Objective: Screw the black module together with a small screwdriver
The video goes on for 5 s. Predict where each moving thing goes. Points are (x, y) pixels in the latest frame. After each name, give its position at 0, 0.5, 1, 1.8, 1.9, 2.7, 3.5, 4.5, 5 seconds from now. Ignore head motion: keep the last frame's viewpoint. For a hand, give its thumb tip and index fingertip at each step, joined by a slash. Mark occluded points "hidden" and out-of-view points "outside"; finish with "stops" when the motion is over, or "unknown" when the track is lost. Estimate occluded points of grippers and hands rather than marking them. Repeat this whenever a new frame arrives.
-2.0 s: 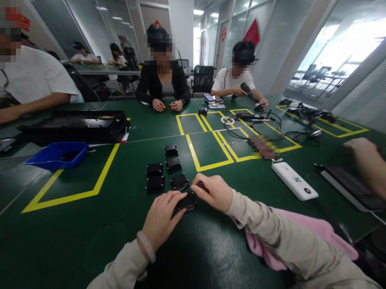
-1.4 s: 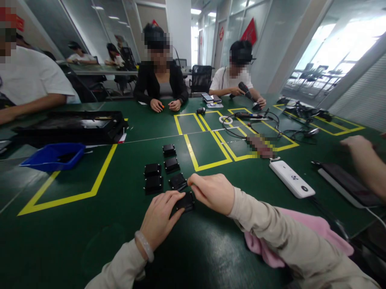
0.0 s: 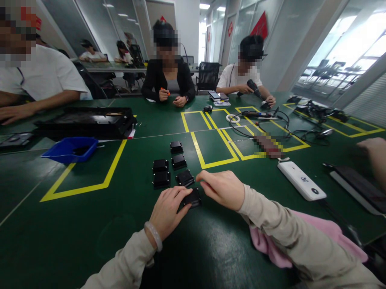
left hand: (189, 204)/(193, 192) (189, 204)/(193, 192) (189, 204)/(193, 193) (189, 205)/(193, 193) (190, 204)/(193, 192) (189, 205)/(193, 192) (187, 200)/(190, 188) (185, 197)/(188, 185) (185, 197)/(188, 185)
right hand: (201, 185)/(199, 183) (200, 184)/(201, 184) (199, 185)/(198, 184) (200, 185)/(200, 184) (202, 184)/(198, 181) (199, 188)/(199, 186) (200, 182)/(197, 180) (194, 179)/(196, 177) (196, 179)/(194, 178)

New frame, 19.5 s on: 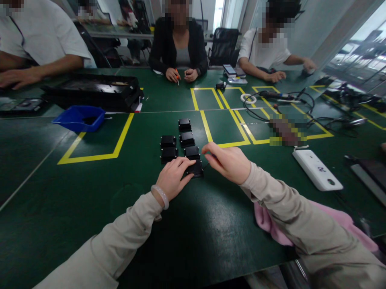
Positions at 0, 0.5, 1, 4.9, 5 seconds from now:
small screwdriver: (205, 155) (205, 155) (206, 155) (208, 162) (208, 162)
left hand: (192, 174)/(196, 163) (192, 174)/(196, 163) (192, 174)/(196, 163) (188, 166)/(193, 154) (193, 172)/(197, 157)

